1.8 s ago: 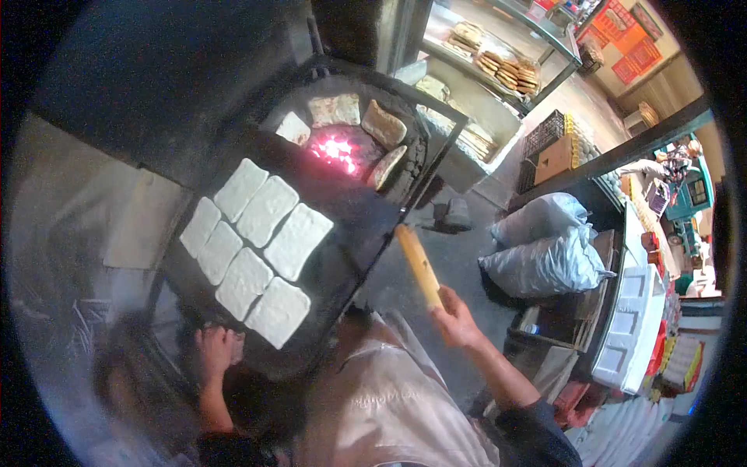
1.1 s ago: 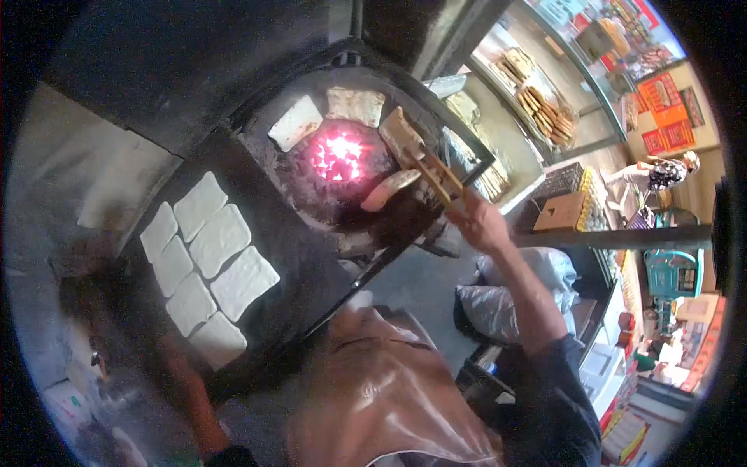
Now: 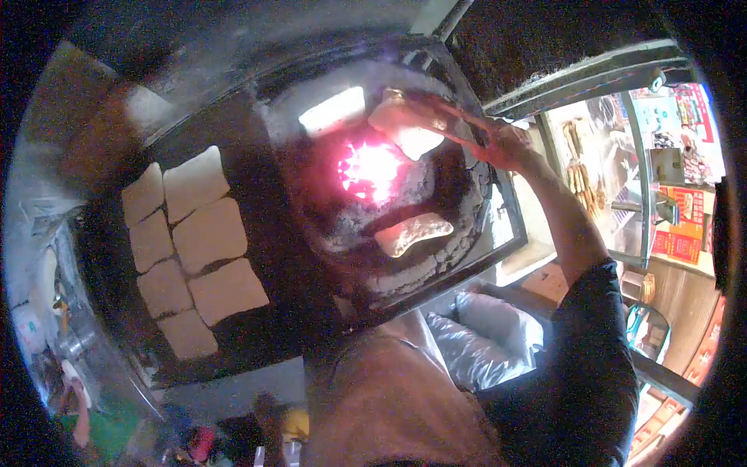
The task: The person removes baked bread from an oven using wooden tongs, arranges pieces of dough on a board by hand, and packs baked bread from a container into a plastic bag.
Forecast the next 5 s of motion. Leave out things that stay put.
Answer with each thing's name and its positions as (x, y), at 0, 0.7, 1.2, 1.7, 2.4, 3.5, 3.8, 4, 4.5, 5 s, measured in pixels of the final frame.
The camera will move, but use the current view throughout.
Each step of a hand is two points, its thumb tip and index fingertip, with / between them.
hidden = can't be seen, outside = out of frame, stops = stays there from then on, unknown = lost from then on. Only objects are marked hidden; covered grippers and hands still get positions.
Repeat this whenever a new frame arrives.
wooden tongs: (455, 126) (497, 206) (578, 290) (494, 353) (448, 157) (531, 295) (538, 285) (519, 294) (463, 242) (488, 271)
pale baked flatbread: (333, 111) (333, 111) (333, 111) (333, 111) (333, 111) (521, 243) (552, 232) stops
spotted baked flatbread: (413, 131) (461, 233) (548, 289) (568, 252) hidden hidden hidden hidden hidden hidden
browned baked flatbread: (402, 118) (436, 206) (530, 276) (559, 242) hidden hidden hidden hidden hidden hidden
baked flatbread with brown patch: (413, 233) (413, 233) (413, 233) (413, 233) (413, 233) (413, 233) (413, 233) (413, 233) (414, 234) (445, 218)
left hand: (271, 395)/(271, 391) (312, 289)/(334, 277) (538, 288)/(535, 262) (555, 256)/(533, 239) (292, 372)/(294, 370) (308, 357)/(308, 359) (309, 355)/(308, 357) (307, 358)/(306, 359) (300, 370)/(297, 369) (318, 362)/(315, 360)
right hand: (475, 147)/(471, 114) (550, 236)/(552, 210) (579, 311)/(604, 290) (483, 375)/(492, 368) (479, 184)/(477, 152) (533, 319)/(524, 308) (542, 284)/(527, 285) (518, 307)/(508, 304) (483, 256)/(477, 229) (500, 301)/(490, 286)

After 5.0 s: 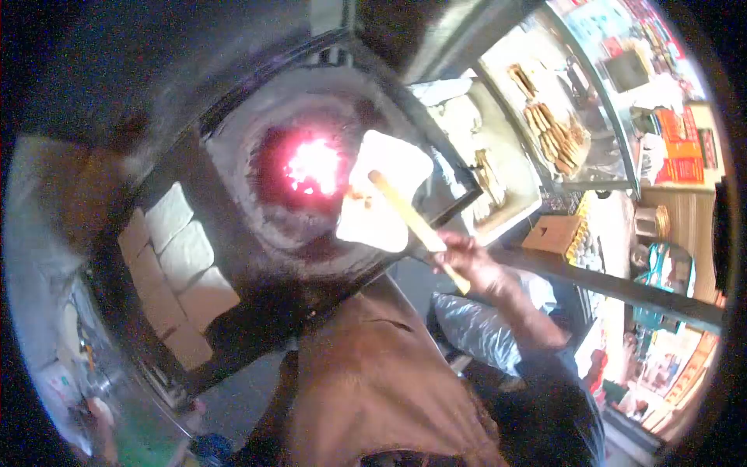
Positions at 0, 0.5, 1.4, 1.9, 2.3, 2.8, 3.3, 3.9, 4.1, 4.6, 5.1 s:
wooden tongs: (418, 229) (498, 275) (446, 269) (442, 301) (440, 320) (437, 338) (449, 322) (441, 326) (429, 354) (418, 372) (515, 399)
black sliding griddle plate: (201, 269) (201, 269) (202, 286) (190, 271) (210, 267) (245, 234) (313, 187) (328, 173) stops
pink folded rag: hidden hidden hidden (151, 346) (165, 330) (188, 306) (217, 277) (241, 259) (238, 271) stops
baked flatbread with brown patch: (383, 190) (461, 238) (495, 187) stops
rectangular dough piece: (133, 236) (134, 236) (136, 237) (138, 233) (142, 233) (165, 193) (217, 133) (247, 110) stops
rectangular dough piece: (147, 272) (148, 273) (149, 274) (153, 269) (158, 270) (178, 235) (228, 172) (260, 147) stops
rectangular dough piece: (163, 311) (164, 311) (166, 312) (173, 307) (178, 309) (197, 278) (245, 220) (280, 192) stops
rectangular dough piece: (188, 346) (189, 347) (191, 349) (198, 344) (204, 346) (227, 321) (277, 267) (312, 239) (318, 241) stops
rectangular dough piece: (168, 216) (169, 216) (172, 215) (175, 212) (184, 209) (217, 168) (282, 107) (317, 86) stops
rectangular dough piece: (187, 255) (188, 255) (190, 256) (193, 253) (205, 250) (238, 210) (305, 143) (344, 121) stops
rectangular dough piece: (209, 298) (210, 298) (212, 300) (215, 295) (230, 294) (265, 257) (330, 192) (369, 167) stops
left hand: (304, 354)/(303, 353) (456, 269)/(448, 245) (219, 343)/(219, 337) (132, 334)/(133, 339) (142, 331)/(145, 330) (151, 316)/(155, 312) (189, 268)/(189, 267) (205, 239)/(225, 230) (200, 263)/(211, 257) (287, 438)/(342, 402) (435, 383)/(435, 372)
right hand: (437, 257)/(427, 244) (511, 311)/(505, 289) (455, 307)/(462, 287) (427, 351)/(430, 348) (437, 358)/(438, 359) (437, 359)/(437, 362) (451, 342)/(449, 344) (440, 343)/(440, 350) (425, 371)/(426, 378) (412, 394)/(414, 390) (497, 411)/(505, 409)

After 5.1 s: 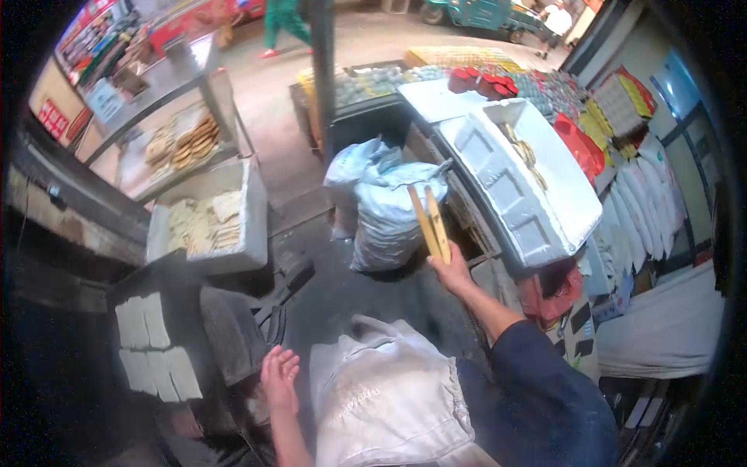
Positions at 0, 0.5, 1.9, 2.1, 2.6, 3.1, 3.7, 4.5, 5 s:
wooden tongs: (431, 225) (419, 177) (397, 193) (397, 193) (397, 193) (397, 193) hidden hidden hidden
rectangular dough piece: (162, 375) (162, 375) (162, 375) (162, 375) (172, 370) (147, 376) (162, 378) stops
rectangular dough piece: (155, 320) (155, 320) (155, 320) (155, 320) (155, 320) (155, 320) (155, 320) (139, 327) (142, 339)
left hand: (268, 355)/(276, 346) (290, 356)/(294, 353) (218, 407)/(220, 404) (178, 400)/(180, 399) (173, 393)/(169, 395) (134, 387)/(138, 384) (168, 398)/(159, 390) (154, 384)/(151, 381) (147, 387)/(147, 396)
right hand: (429, 259)/(445, 241) (418, 201)/(438, 185) (325, 308)/(322, 297) (264, 338)/(265, 328) (184, 364)/(175, 352) (188, 357)/(180, 342) (174, 380)/(171, 368) (137, 312)/(140, 305) (140, 324)/(141, 311)

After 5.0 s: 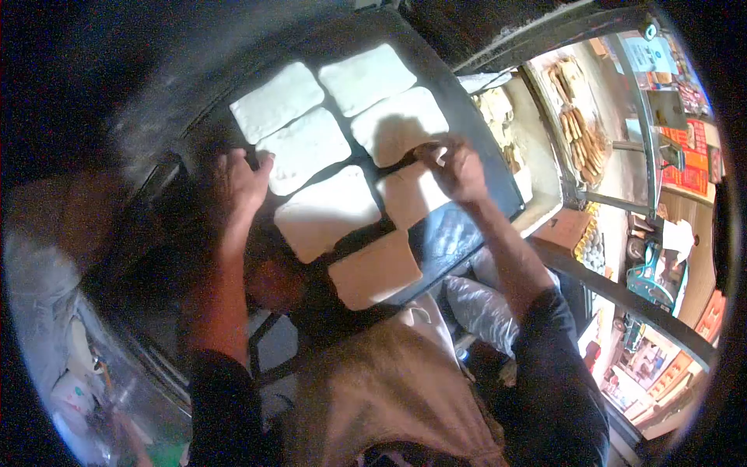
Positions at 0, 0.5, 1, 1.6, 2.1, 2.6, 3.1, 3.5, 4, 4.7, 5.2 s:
rectangular dough piece: (303, 149) (304, 148) (289, 158) (304, 155) stops
rectangular dough piece: (375, 270) (375, 270) (375, 270) (375, 270) (375, 270) (375, 270) (375, 270) (375, 270) (375, 270) (384, 263) (367, 255)
rectangular dough piece: (366, 79) (366, 79) (366, 79) (369, 83) (347, 42) (330, 65) (363, 72) stops
left hand: (266, 157)/(241, 152) (273, 143)/(247, 128) (276, 144)/(271, 136) (262, 105)/(249, 93) (262, 153)/(254, 137) (272, 171)/(260, 158) (324, 72)/(315, 68) (295, 140)/(273, 106) (334, 194)/(319, 142) (379, 302)/(388, 270) (356, 271)/(328, 229)
right hand: (421, 158)/(435, 144) (428, 120)/(432, 113) (401, 158)/(408, 147) (395, 83)/(413, 63) (361, 70)/(369, 69) (386, 146)/(394, 117) (395, 158)/(409, 127) (353, 119)/(370, 80) (371, 184)/(378, 135) (405, 259)/(423, 221) (382, 282)/(399, 243)

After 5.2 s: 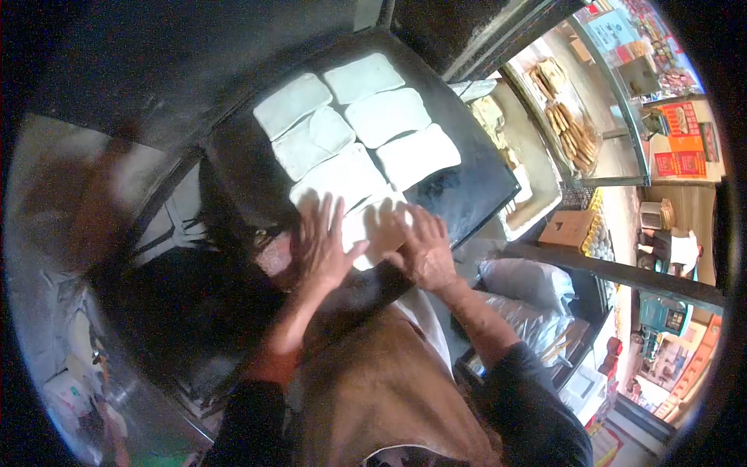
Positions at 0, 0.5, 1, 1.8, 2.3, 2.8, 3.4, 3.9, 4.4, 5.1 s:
left hand: (364, 241)/(338, 198) (385, 265)/(376, 230) (390, 228)/(375, 209) (317, 128)/(304, 121) (415, 224)/(419, 179) (369, 357)/(361, 351) (361, 349)/(359, 337) (295, 359)/(290, 354) (320, 353)/(323, 357) (325, 368)/(325, 363)
right hand: (389, 250)/(403, 210) (426, 296)/(444, 262) (474, 370)/(484, 357) (450, 346)/(459, 339) (455, 362)/(460, 355) (453, 405)/(455, 402) (438, 412)/(438, 408) (399, 429)/(399, 428) (422, 422)/(424, 415) (403, 427)/(400, 426)

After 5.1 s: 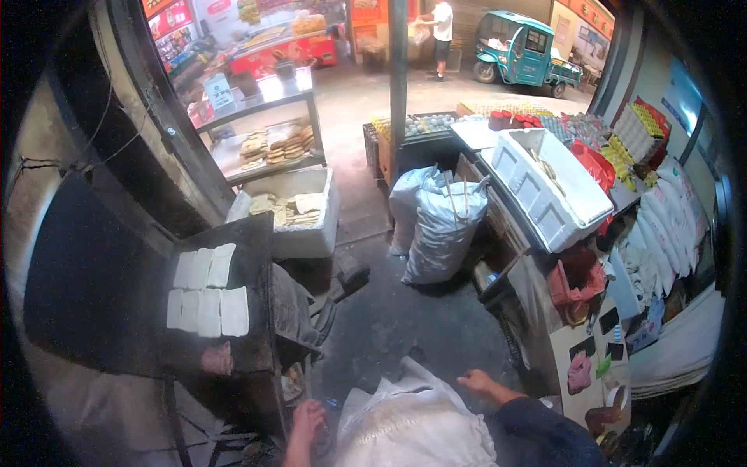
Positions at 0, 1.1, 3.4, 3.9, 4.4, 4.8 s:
left hand: (309, 402)/(314, 401) outside/(300, 448) unknown

